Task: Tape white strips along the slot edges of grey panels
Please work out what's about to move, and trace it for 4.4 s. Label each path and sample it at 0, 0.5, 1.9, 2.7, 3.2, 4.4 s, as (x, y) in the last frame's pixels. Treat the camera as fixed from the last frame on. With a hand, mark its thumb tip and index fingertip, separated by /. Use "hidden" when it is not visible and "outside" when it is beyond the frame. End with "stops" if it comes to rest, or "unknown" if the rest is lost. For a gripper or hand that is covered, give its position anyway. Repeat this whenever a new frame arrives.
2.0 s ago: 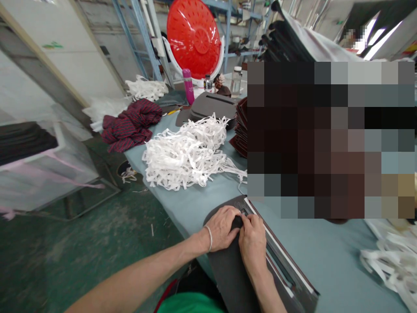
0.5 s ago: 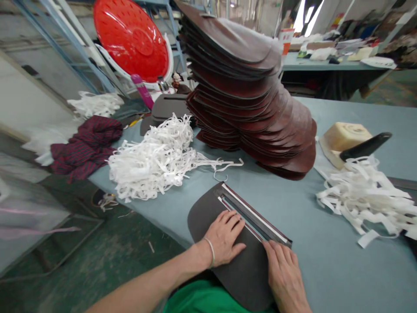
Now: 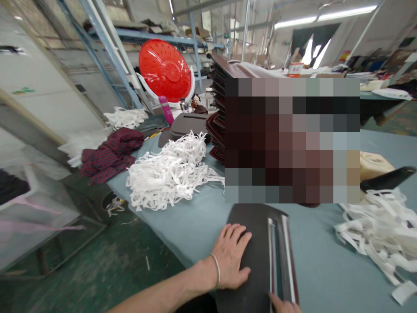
grey slotted panel: (259, 261) hidden (248, 235) stops
narrow white strip: hidden hidden (254, 244) (232, 246) (232, 244) (241, 247)
left hand: (251, 275)/(254, 237) (232, 203)/(234, 203) (242, 240)/(242, 243) (207, 224)/(207, 228) (206, 222)/(207, 225) (216, 256)/(222, 234)

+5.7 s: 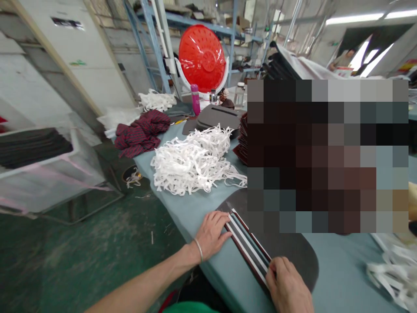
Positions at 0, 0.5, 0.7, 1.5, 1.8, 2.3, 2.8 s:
narrow white strip: (248, 245) (254, 258) stops
left hand: (232, 234)/(233, 223) (231, 233)/(233, 220) (229, 231)/(234, 217) (232, 233)/(236, 219) (229, 231)/(235, 222) (231, 233)/(236, 223) (248, 255)/(255, 245)
right hand: (270, 268)/(271, 272) (239, 225)/(232, 221) (235, 227)/(231, 220) (248, 242)/(242, 234) (236, 233)/(230, 226) (272, 295)/(263, 276) (287, 308)/(277, 289)

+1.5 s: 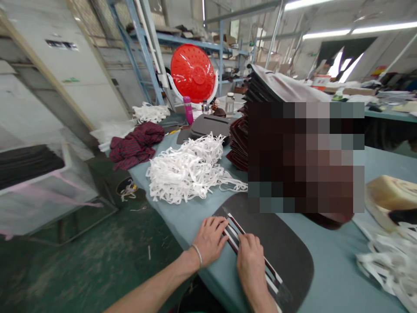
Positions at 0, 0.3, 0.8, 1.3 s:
left hand: (228, 236)/(231, 223) (225, 235)/(230, 225) (227, 237)/(231, 226) (244, 257)/(251, 246)
right hand: (244, 244)/(238, 237) (232, 236)/(226, 230) (269, 295)/(260, 277) (284, 306)/(273, 288)

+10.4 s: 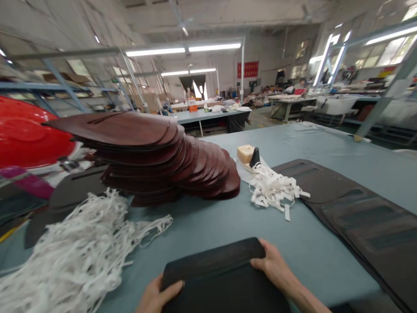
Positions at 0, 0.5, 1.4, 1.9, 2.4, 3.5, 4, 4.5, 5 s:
grey slotted panel: (222, 283) (222, 294) (227, 291) (221, 261) (225, 301) stops
wide white strip: hidden hidden hidden hidden hidden hidden (225, 295) (214, 251) (216, 248)
left hand: (185, 276)/(187, 269) (163, 272)/(160, 264) (185, 268)/(178, 257) (188, 263)/(181, 253) (245, 201)/(251, 199) unknown
right hand: (254, 259)/(248, 247) (253, 240)/(252, 234) (243, 243)/(244, 236) (250, 239)/(246, 238) (271, 193)/(265, 187) (236, 236)/(232, 230) (257, 285)/(263, 297) (251, 249)/(258, 258) (254, 247)/(259, 255)

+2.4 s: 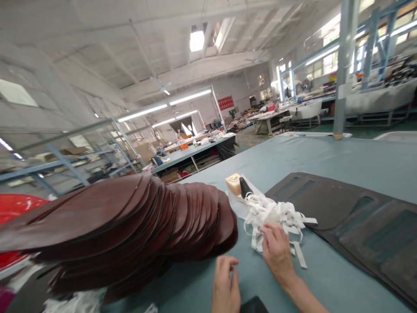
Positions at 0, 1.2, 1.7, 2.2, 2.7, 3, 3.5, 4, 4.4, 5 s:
right hand: (266, 238)/(258, 231) outside outside outside outside outside outside outside outside outside

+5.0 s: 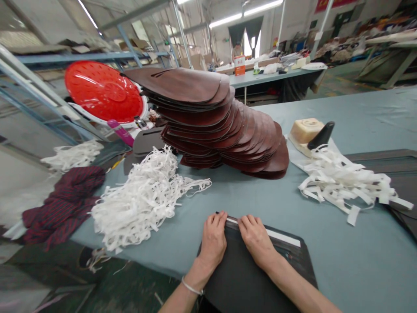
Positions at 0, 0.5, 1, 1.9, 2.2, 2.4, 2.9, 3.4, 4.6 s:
narrow white strip: hidden hidden hidden hidden (198, 184) (205, 193) (248, 203) (254, 242) (247, 239)
left hand: (222, 226)/(228, 214) (226, 229)/(234, 219) (226, 228)/(226, 215) (213, 223)/(221, 215) (212, 222)/(216, 213) (205, 203)/(208, 192) (221, 198)/(223, 188) (221, 235)/(227, 241) (213, 227)/(216, 229)
right hand: (244, 228)/(238, 224) (281, 240)/(276, 240) (288, 248)/(279, 236) (219, 192)/(217, 191) (204, 185)/(207, 190) (209, 196)/(212, 200) (244, 215)/(239, 215) (284, 259)/(284, 263) (277, 252)/(284, 259)

